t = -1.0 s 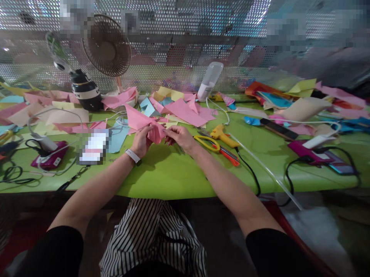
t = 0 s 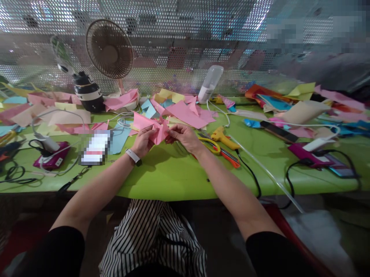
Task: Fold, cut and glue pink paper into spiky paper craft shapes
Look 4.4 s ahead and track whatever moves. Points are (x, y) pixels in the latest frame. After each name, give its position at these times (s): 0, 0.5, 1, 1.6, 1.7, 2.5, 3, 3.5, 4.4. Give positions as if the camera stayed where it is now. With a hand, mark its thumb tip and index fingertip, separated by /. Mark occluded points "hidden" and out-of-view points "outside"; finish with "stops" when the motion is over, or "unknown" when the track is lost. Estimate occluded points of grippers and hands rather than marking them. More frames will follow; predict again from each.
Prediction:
pink folded paper glasses: (151, 127) (148, 125) (148, 123) (146, 125) stops
right hand: (167, 132)/(168, 133) (165, 133)/(169, 135) (164, 132)/(170, 135) (163, 134)/(169, 136) (163, 135)/(168, 136) (168, 126)/(170, 133) (160, 133)/(164, 140) (162, 132)/(163, 140) (153, 144)/(158, 145)

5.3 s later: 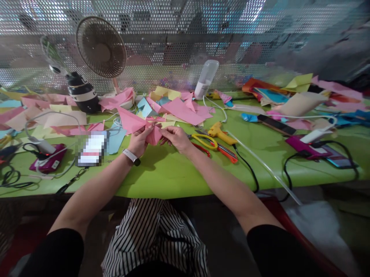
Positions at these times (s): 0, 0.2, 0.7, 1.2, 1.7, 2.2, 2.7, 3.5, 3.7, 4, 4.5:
pink folded paper glasses: (139, 125) (140, 124) (146, 122) (146, 122) (160, 108) (154, 116) (152, 115) (164, 113) (155, 118) (149, 115) (153, 123)
left hand: (155, 125)/(155, 123) (155, 125)/(155, 123) (160, 129)/(159, 127) (165, 134)/(163, 135) (167, 138)/(165, 137) (165, 135)/(164, 137) (157, 128)/(155, 120) (154, 123)/(158, 123) (158, 126)/(159, 128) (152, 122)/(152, 124) (148, 122)/(146, 125)
right hand: (157, 129)/(161, 136) (156, 129)/(161, 134) (160, 126)/(163, 132) (161, 127)/(163, 132) (171, 116)/(177, 126) (166, 121)/(172, 129) (158, 131)/(160, 132) (169, 119)/(166, 122) (162, 122)/(158, 128) (164, 123)/(163, 126) (164, 131)/(156, 124)

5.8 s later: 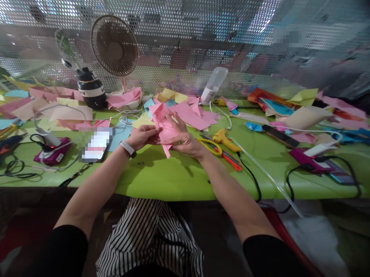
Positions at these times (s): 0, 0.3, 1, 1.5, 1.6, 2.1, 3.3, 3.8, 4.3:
pink folded paper glasses: (165, 127) (164, 126) (164, 124) (164, 127) (165, 127) (162, 122) (165, 120) (165, 121) (162, 118)
right hand: (165, 146)/(160, 145) (164, 147)/(161, 146) (163, 139)/(165, 143) (164, 146)/(160, 145) (165, 145)/(162, 145) (165, 137)/(164, 137) (166, 134)/(165, 124) (167, 135)/(165, 124) (173, 128)/(178, 118)

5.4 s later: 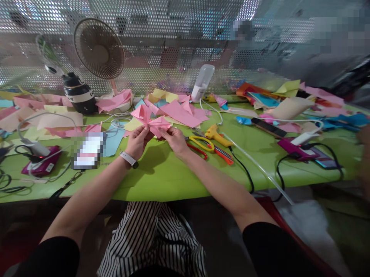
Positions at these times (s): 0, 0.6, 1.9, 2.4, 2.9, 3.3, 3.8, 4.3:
pink folded paper glasses: (151, 121) (151, 122) (149, 122) (149, 122) (158, 129) (153, 149) (149, 151) (149, 141)
left hand: (152, 125)/(152, 128) (151, 125)/(151, 129) (163, 137)/(159, 145) (150, 127)/(151, 129) (147, 126)/(152, 124) (154, 134)/(155, 143) (152, 138)/(151, 138) (135, 142)/(134, 140)
right hand: (158, 128)/(160, 135) (159, 128)/(165, 135) (161, 127)/(165, 138) (160, 128)/(162, 136) (183, 112)/(172, 119) (172, 117)/(163, 126) (162, 134)/(165, 138) (161, 131)/(164, 134)

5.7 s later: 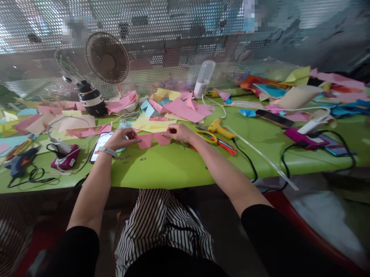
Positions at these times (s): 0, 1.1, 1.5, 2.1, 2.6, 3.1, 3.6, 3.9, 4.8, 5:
pink folded paper glasses: (154, 139) (146, 135) (151, 136) (151, 140) stops
left hand: (140, 142)/(136, 139) (127, 124)/(138, 127) (135, 131)/(133, 129) (134, 130)/(130, 130) (112, 116)/(115, 121) (111, 114)/(115, 119) (116, 115)/(120, 120) (119, 117)/(122, 121) (136, 129)/(134, 127) (138, 128)/(136, 127)
right hand: (162, 136)/(168, 137) (161, 134)/(160, 135) (161, 133)/(167, 137) (163, 129)/(166, 132) (166, 126)/(167, 129) (177, 103)/(178, 107) (179, 127)/(181, 125) (178, 119)/(182, 118) (176, 122)/(176, 121) (170, 126)/(169, 126)

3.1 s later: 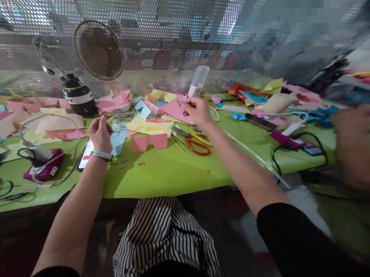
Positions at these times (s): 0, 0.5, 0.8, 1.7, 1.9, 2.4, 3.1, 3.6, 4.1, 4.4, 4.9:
pink folded paper glasses: (149, 142) (149, 142) (149, 142) (149, 142) (149, 142) (149, 142) (137, 142) (131, 142) (147, 121) (152, 125) (154, 126)
yellow paper strip: hidden hidden hidden hidden hidden (127, 109) (109, 101) (110, 102) (110, 108) (132, 123) (150, 154)
left hand: (105, 113)/(109, 119) (111, 114)/(115, 120) (114, 116)/(117, 122) (131, 131)/(129, 129) (133, 129)/(130, 129) (114, 114)/(114, 116) (104, 121)/(106, 122) (106, 123)/(108, 124) (108, 129)/(109, 129) (122, 140)/(124, 141) (138, 160)/(140, 154)
right hand: (178, 104)/(178, 109) (176, 129)/(178, 127) (175, 121)/(179, 121) (174, 124)/(173, 123) (169, 128)/(167, 128) (164, 141)/(158, 135) (157, 132)/(160, 131) (151, 130)/(150, 123) (156, 114)/(160, 118) (165, 118)/(165, 117) (163, 154)/(158, 155)

